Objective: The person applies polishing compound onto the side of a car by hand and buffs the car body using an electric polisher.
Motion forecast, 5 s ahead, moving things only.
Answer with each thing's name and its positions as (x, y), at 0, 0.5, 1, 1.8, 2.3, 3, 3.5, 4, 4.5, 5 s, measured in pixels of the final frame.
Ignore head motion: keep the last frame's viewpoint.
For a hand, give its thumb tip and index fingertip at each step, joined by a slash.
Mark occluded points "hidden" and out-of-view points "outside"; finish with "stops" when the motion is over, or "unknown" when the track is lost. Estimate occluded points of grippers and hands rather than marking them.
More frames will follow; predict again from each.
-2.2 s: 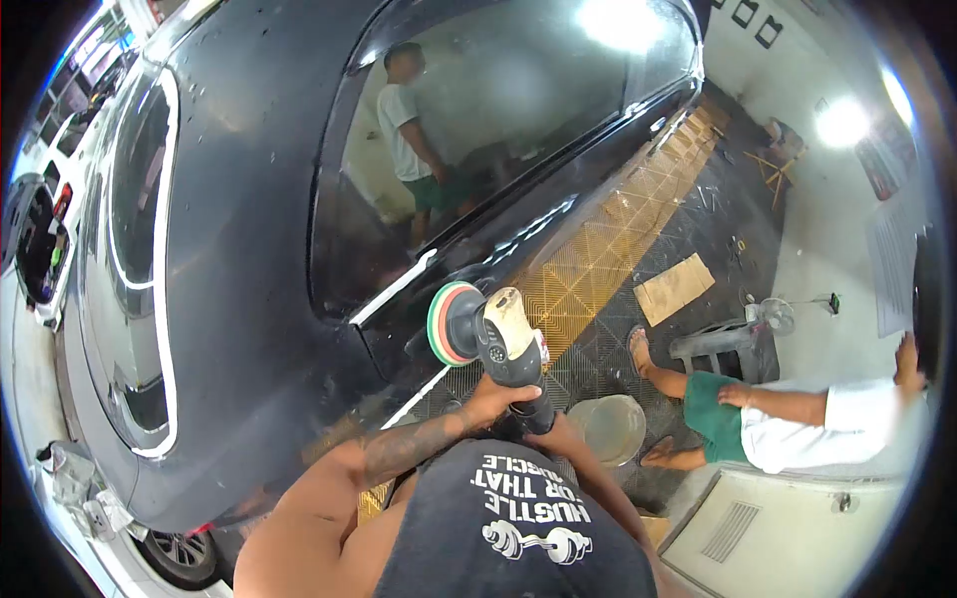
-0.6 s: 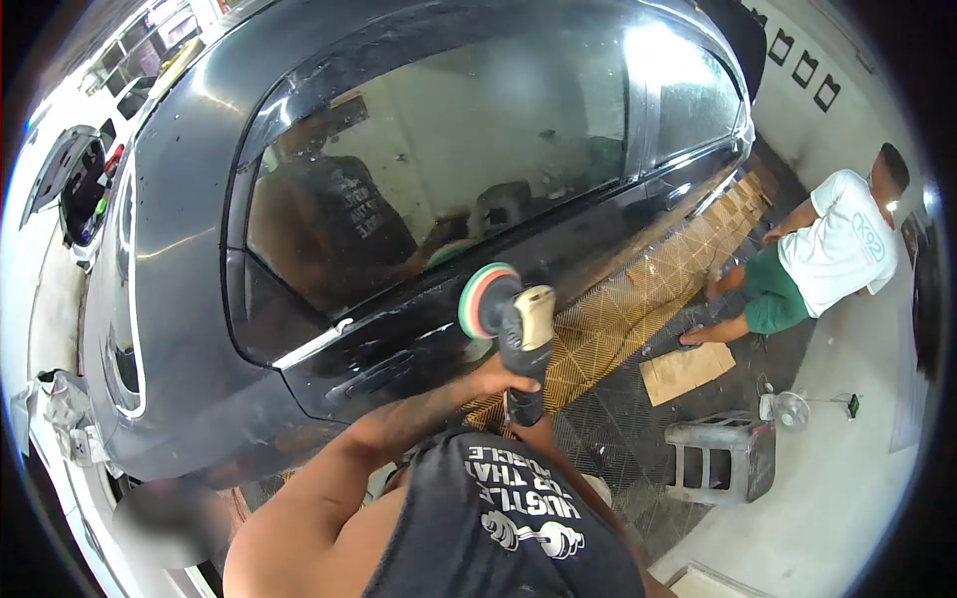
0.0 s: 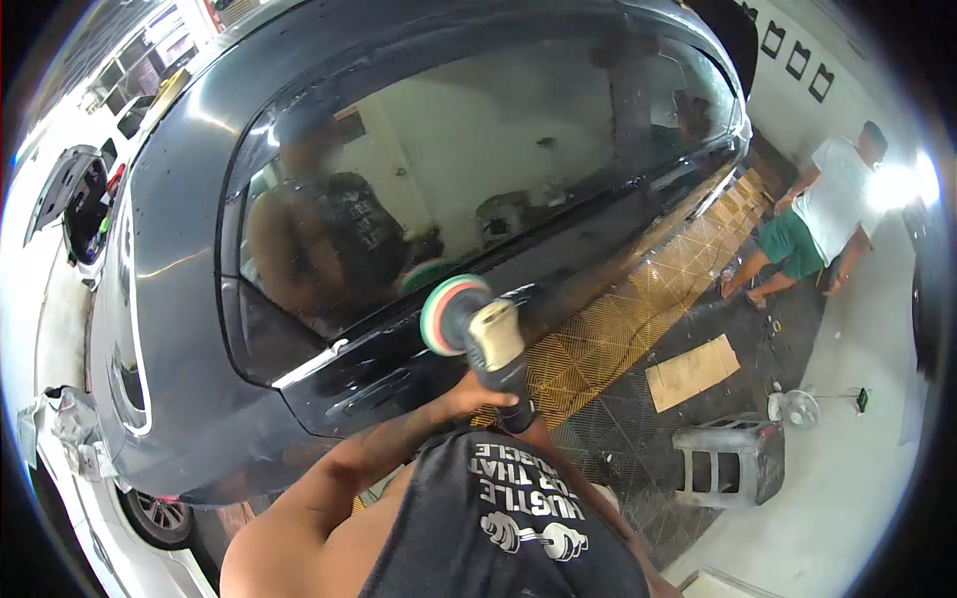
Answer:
electric polisher with green pad: (489, 344) (510, 339) (507, 344) (546, 336) (549, 336) (550, 332) (531, 332) (572, 302) (497, 320) (407, 382)
left hand: (514, 402)/(514, 365) (529, 398)/(529, 364) (525, 407)/(530, 376) (545, 394)/(545, 376) (508, 351)/(492, 313) (510, 346)/(504, 314) (550, 381)/(548, 368) (598, 338)/(601, 329) (536, 351)/(543, 341) (440, 420)/(449, 395)
right hand: (500, 425)/(509, 405) (511, 418)/(514, 400) (530, 430)/(525, 422) (527, 431)/(531, 420) (515, 436)/(518, 425) (518, 435)/(520, 421) (521, 433)/(528, 423) (597, 421)/(605, 420) (590, 432)/(600, 424) (513, 470)/(523, 451)

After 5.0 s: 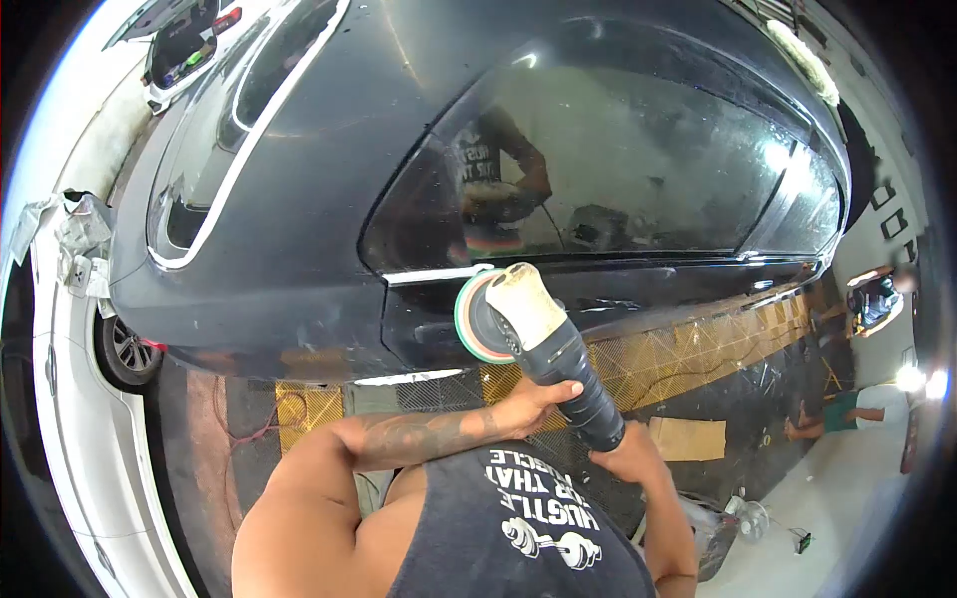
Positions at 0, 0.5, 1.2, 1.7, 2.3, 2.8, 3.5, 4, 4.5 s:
electric polisher with green pad: (540, 335) (438, 376) (426, 369) (415, 378) (500, 375) (437, 377) (491, 394) (508, 371) (368, 378)
left hand: (578, 384)/(583, 364) (453, 435)/(463, 398) (410, 435)/(434, 391) (406, 441)/(427, 397) (474, 435)/(495, 409) (421, 440)/(445, 401) (487, 452)/(506, 433) (484, 430)/(502, 404) (374, 438)/(390, 401)
right hand: (594, 454)/(604, 440) (444, 466)/(458, 453) (394, 446)/(414, 427) (385, 451)/(406, 427) (431, 455)/(444, 441) (400, 453)/(425, 427) (479, 504)/(494, 497) (437, 451)/(447, 436) (381, 452)/(394, 430)

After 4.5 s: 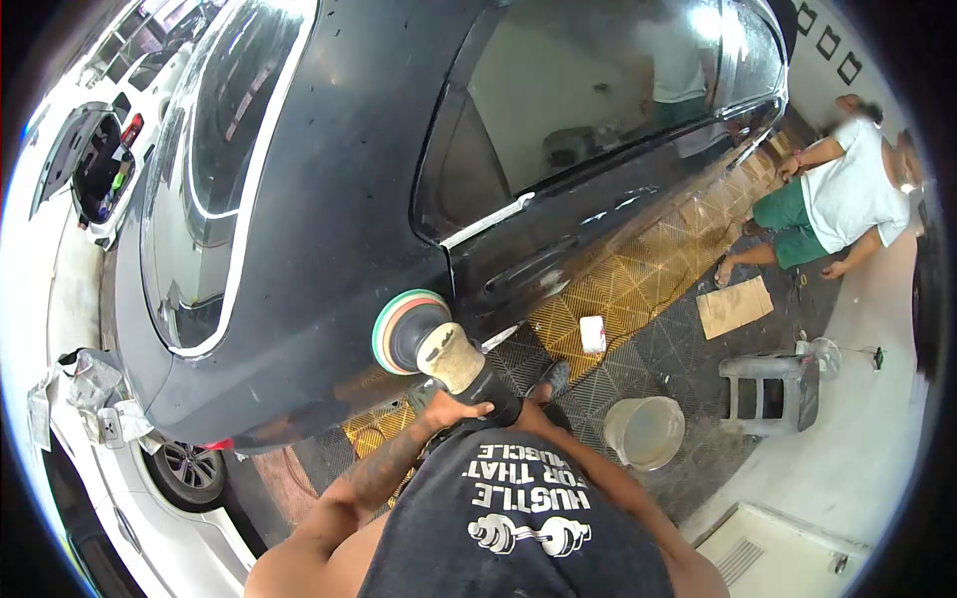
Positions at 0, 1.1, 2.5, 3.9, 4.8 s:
electric polisher with green pad: (452, 362) (505, 351) (573, 303) (463, 339) (455, 339)
left hand: (492, 410)/(487, 370) (524, 406)/(524, 360) (592, 358)/(592, 327) (507, 400)/(508, 355) (500, 396)/(499, 354)
right hand: (493, 429)/(493, 403) (499, 421)/(504, 402) (545, 400)/(543, 383) (526, 423)/(528, 400) (518, 421)/(523, 397)

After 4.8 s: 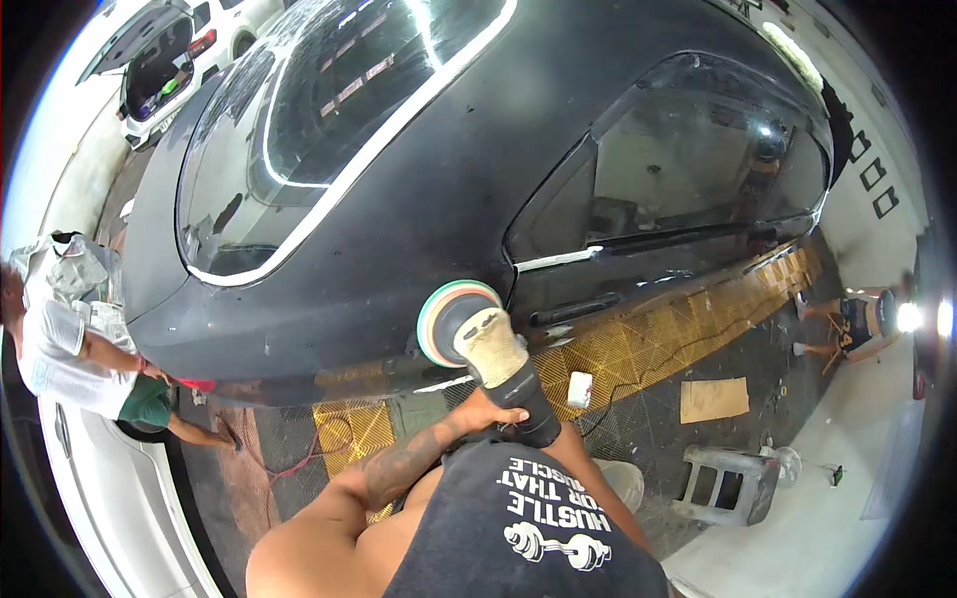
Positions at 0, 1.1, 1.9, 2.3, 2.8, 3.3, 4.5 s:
electric polisher with green pad: (492, 354) (544, 351) (572, 342) (538, 351) (599, 334) (621, 326) (579, 340)
left hand: (527, 416)/(532, 378) (564, 416)/(574, 380) (583, 406)/(593, 368) (560, 413)/(565, 375) (619, 389)/(622, 358) (635, 378)/(640, 346) (602, 397)/(605, 363)
right hand: (526, 444)/(534, 424) (539, 446)/(550, 439) (548, 433)/(559, 425) (538, 439)/(550, 432) (576, 420)/(588, 412) (588, 414)/(601, 400) (568, 425)/(579, 414)

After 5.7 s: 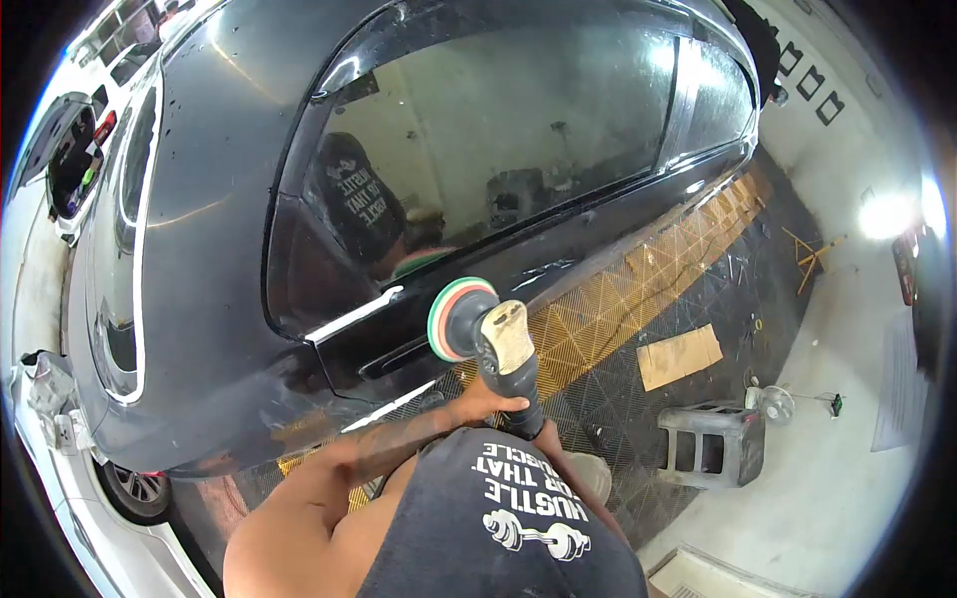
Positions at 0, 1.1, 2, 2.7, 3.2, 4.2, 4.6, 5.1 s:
electric polisher with green pad: (501, 347) (523, 338) (530, 344) (445, 373) (451, 351) (587, 283) (617, 254) (534, 289)
left hand: (526, 403)/(526, 366) (539, 397)/(541, 362) (543, 398)/(542, 371) (477, 433)/(477, 399) (482, 412)/(487, 384) (631, 321)/(626, 303) (656, 287)/(654, 278) (592, 308)/(596, 295)
right hand: (512, 435)/(520, 420) (495, 429)/(507, 401) (500, 433)/(508, 408) (461, 454)/(467, 434) (470, 447)/(487, 434) (634, 382)/(641, 376) (669, 367)/(674, 362) (649, 367)/(647, 349)

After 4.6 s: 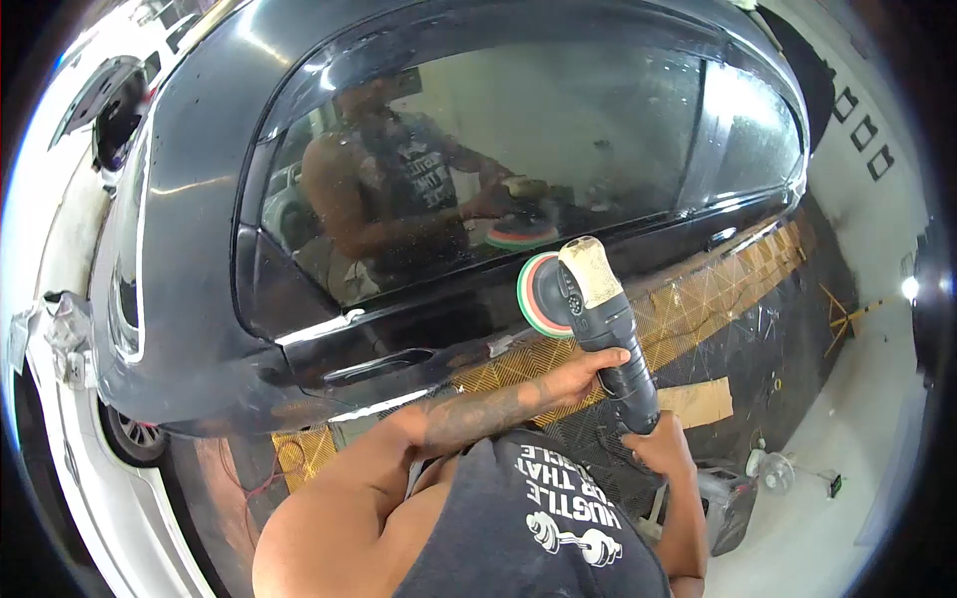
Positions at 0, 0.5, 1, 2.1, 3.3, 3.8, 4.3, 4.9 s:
electric polisher with green pad: (595, 308) (485, 336) (575, 322) (415, 382) (667, 312) (621, 319) (541, 339) (570, 330)
left hand: (625, 355)/(631, 342) (532, 370)/(550, 354) (596, 380)/(598, 351) (437, 442)/(447, 419) (673, 349)/(663, 339) (630, 367)/(627, 342) (560, 400)/(564, 363) (576, 393)/(583, 363)
right hand: (628, 441)/(638, 436) (592, 442)/(600, 420) (558, 428)/(568, 415) (428, 464)/(442, 445) (608, 385)/(611, 377) (565, 406)/(571, 395) (536, 436)/(530, 419) (550, 407)/(544, 401)

